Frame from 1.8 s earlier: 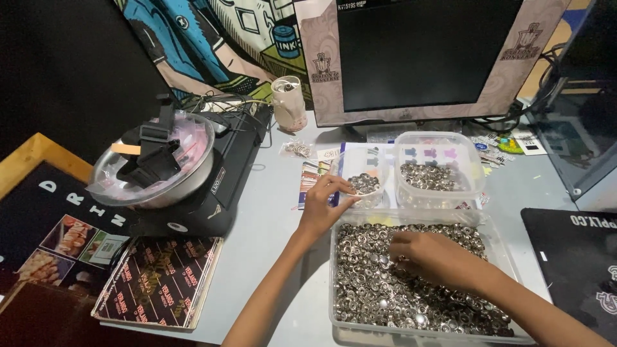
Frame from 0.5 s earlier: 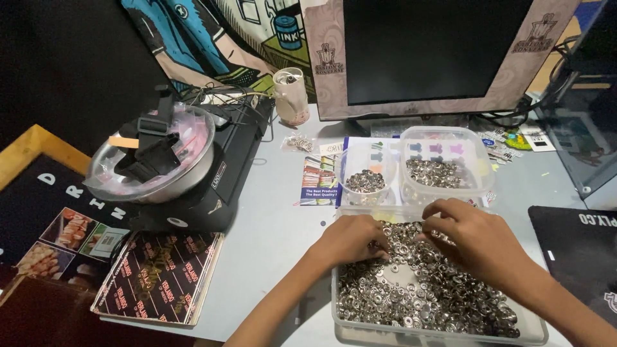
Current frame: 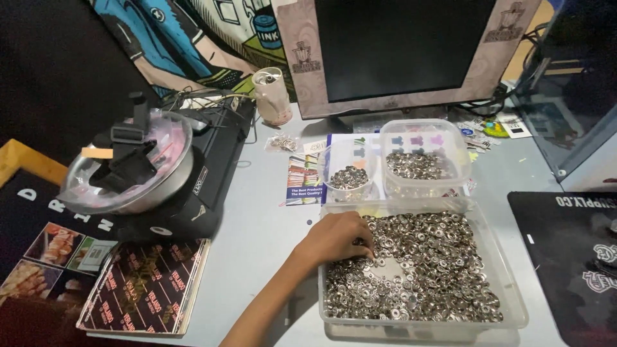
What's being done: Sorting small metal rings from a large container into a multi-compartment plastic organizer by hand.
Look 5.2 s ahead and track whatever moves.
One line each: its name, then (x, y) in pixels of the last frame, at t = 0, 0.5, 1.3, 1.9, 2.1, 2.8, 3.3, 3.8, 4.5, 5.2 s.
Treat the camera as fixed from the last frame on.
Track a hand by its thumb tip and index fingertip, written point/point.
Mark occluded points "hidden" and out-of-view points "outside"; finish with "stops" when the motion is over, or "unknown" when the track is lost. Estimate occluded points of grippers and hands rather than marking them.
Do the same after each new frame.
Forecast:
small metal ring: hidden (375, 232) (380, 219) (408, 197) (441, 163) hidden hidden hidden hidden hidden
small metal ring: hidden hidden hidden hidden hidden hidden (384, 242) (400, 208) hidden hidden
left hand: (369, 254)/(370, 252) (376, 237)/(372, 235) (372, 221)/(380, 202) (375, 240)/(383, 222) (368, 244)/(378, 231) (364, 244)/(365, 240) (379, 244)/(382, 238) (375, 247)/(377, 237) (370, 245)/(372, 241) (370, 246)/(372, 241)

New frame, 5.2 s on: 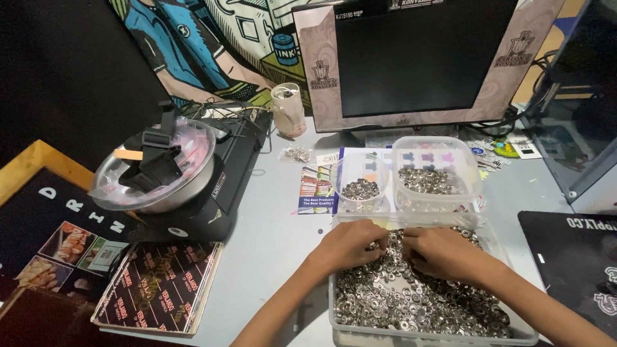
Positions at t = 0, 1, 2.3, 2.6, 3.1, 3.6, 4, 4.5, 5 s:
left hand: (379, 254)/(380, 248) (384, 257)/(385, 249) (376, 258)/(382, 248) (380, 257)/(385, 248) (388, 244)/(386, 242) (390, 246)/(391, 240) (385, 253)/(387, 248) (380, 256)/(385, 252) (379, 258)/(385, 256)
right hand: (418, 260)/(412, 255) (407, 258)/(396, 251) (415, 267)/(402, 258) (410, 265)/(399, 255) (402, 244)/(390, 237) (423, 210)/(416, 198) (410, 233)/(406, 222) (411, 263)/(404, 258) (412, 266)/(406, 261)

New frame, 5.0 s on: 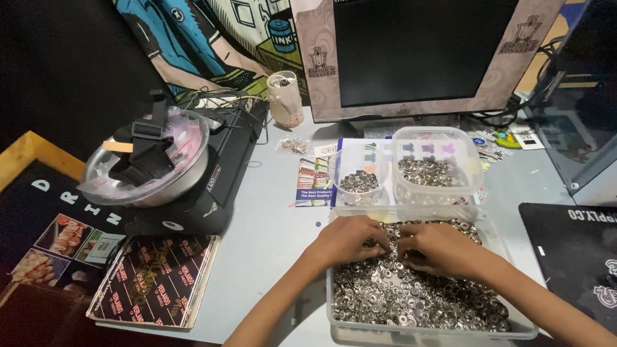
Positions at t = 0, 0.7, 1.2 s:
right hand: (412, 260)/(405, 255) (415, 261)/(403, 254) (410, 227)/(403, 218)

